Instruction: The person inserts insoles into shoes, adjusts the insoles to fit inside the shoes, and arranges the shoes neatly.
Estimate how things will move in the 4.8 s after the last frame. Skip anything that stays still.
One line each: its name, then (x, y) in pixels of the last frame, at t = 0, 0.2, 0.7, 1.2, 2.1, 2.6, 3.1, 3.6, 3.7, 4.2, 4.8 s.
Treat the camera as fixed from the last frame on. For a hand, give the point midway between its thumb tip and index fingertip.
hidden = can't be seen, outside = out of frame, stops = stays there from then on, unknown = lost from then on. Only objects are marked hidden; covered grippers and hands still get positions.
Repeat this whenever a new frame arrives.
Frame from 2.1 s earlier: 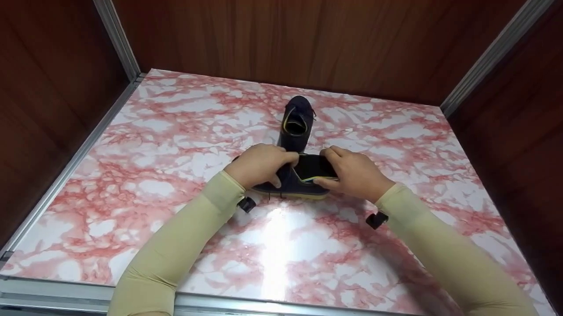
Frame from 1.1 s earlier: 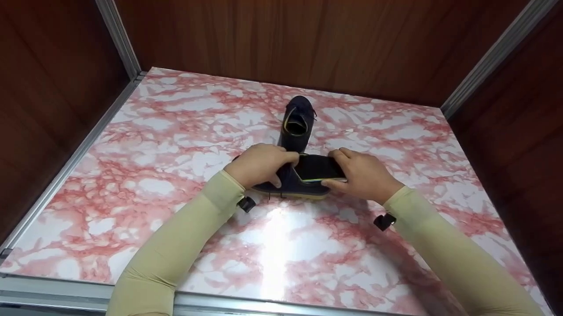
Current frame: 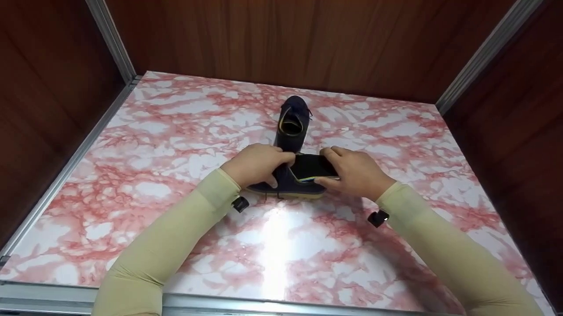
right hand: (322, 164) (322, 164) (320, 164) (321, 166) (333, 166) (331, 165) (330, 166) (327, 164) (327, 164) (325, 164) (322, 165)

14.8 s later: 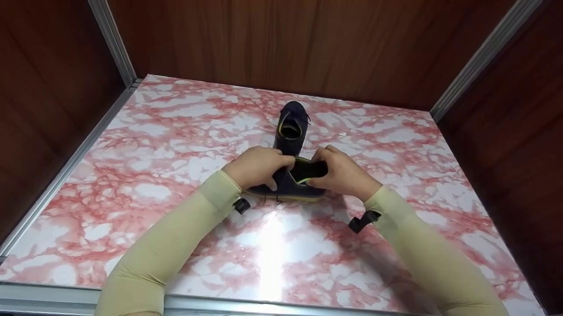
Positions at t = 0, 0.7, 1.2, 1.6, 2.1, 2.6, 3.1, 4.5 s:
right hand: (315, 172) (325, 171) stops

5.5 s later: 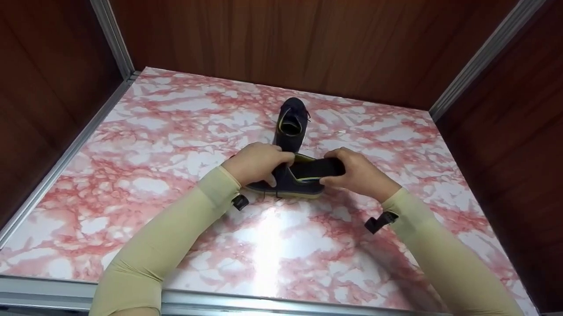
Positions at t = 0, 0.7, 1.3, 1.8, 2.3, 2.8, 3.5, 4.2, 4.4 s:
right hand: (327, 166) (329, 167) (327, 167) (324, 168) (320, 169) (318, 167) (314, 166) (316, 166) (320, 166)

